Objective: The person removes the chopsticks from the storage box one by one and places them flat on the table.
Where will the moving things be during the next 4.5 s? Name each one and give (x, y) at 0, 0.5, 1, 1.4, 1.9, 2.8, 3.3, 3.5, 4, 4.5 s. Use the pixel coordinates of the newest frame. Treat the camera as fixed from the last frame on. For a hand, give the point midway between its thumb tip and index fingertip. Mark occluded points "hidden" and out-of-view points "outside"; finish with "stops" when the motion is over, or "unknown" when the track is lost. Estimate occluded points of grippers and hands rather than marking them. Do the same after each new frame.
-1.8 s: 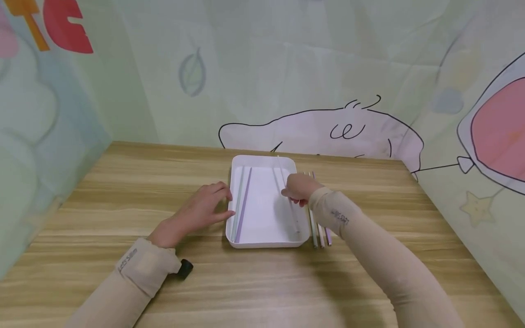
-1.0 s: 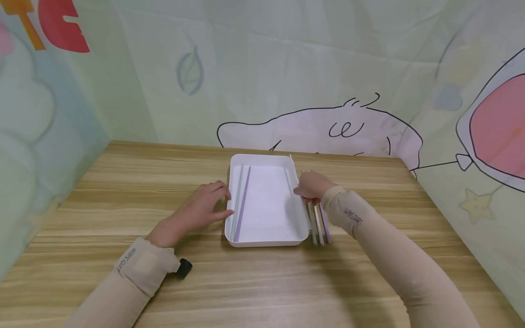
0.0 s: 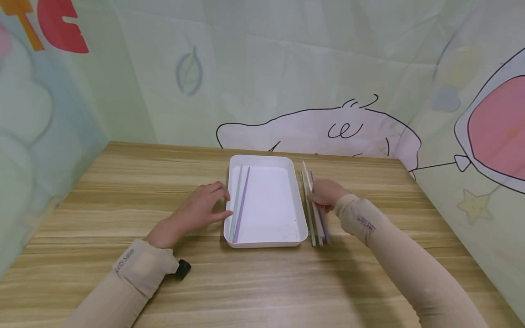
pale pink chopstick: (313, 198) (319, 202) (324, 205) stops
right hand: (305, 200) (311, 204) (315, 208) (316, 209) (316, 210) (318, 205) (313, 198) (309, 195) (289, 190) (269, 193)

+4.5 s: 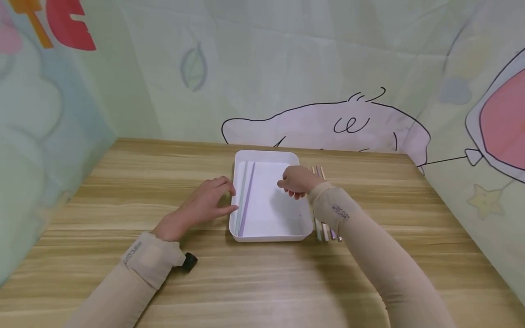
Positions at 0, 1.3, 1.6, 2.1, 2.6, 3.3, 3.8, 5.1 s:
purple chopstick: (248, 199) (248, 199) (248, 199) (249, 199) (250, 199) (259, 196) (267, 193) (288, 193)
right hand: (274, 188) (241, 196) (240, 196) (240, 196) (241, 195) (249, 191) (259, 189) (279, 190)

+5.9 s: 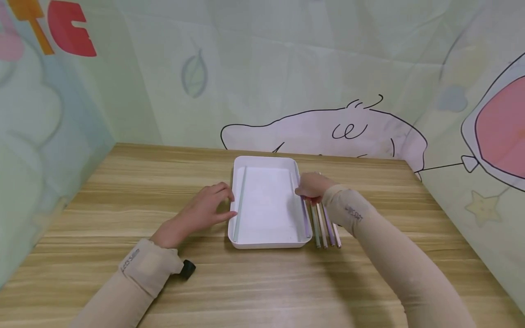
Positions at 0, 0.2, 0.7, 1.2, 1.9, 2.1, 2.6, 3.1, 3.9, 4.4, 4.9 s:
purple chopstick: (303, 198) (306, 198) (312, 201) (321, 204) (330, 207) stops
right hand: (293, 195) (296, 196) (303, 197) (314, 199) (321, 203) (323, 204) (326, 207) (326, 207) (325, 203) (314, 193) (293, 189)

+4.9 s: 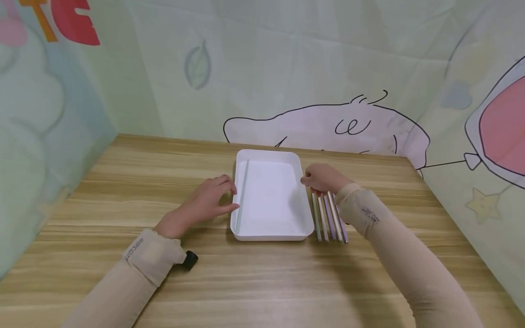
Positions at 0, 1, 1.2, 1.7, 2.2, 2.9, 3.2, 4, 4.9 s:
pale green chopstick: (243, 197) (243, 197) (243, 197) (243, 197) (243, 197) (243, 198) (245, 198) (255, 194) (275, 192)
right hand: (296, 184) (255, 191) (249, 193) (240, 195) (236, 194) (233, 194) (235, 193) (246, 189) (267, 189)

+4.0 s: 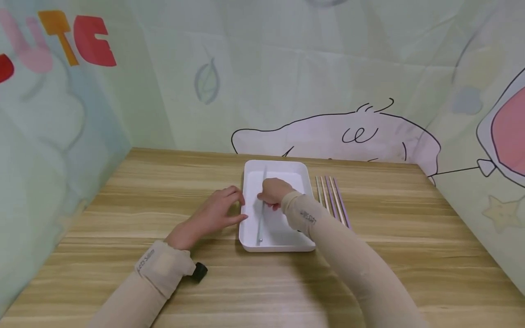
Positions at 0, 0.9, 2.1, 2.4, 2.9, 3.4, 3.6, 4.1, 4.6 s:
pale green chopstick: (262, 203) (282, 201) (317, 199) (324, 201) (332, 205) (342, 210) (345, 211) (350, 213) (352, 215)
right hand: (254, 198) (274, 198) (309, 197) (316, 199) (325, 203) (333, 207) (335, 207) (341, 211) (342, 213)

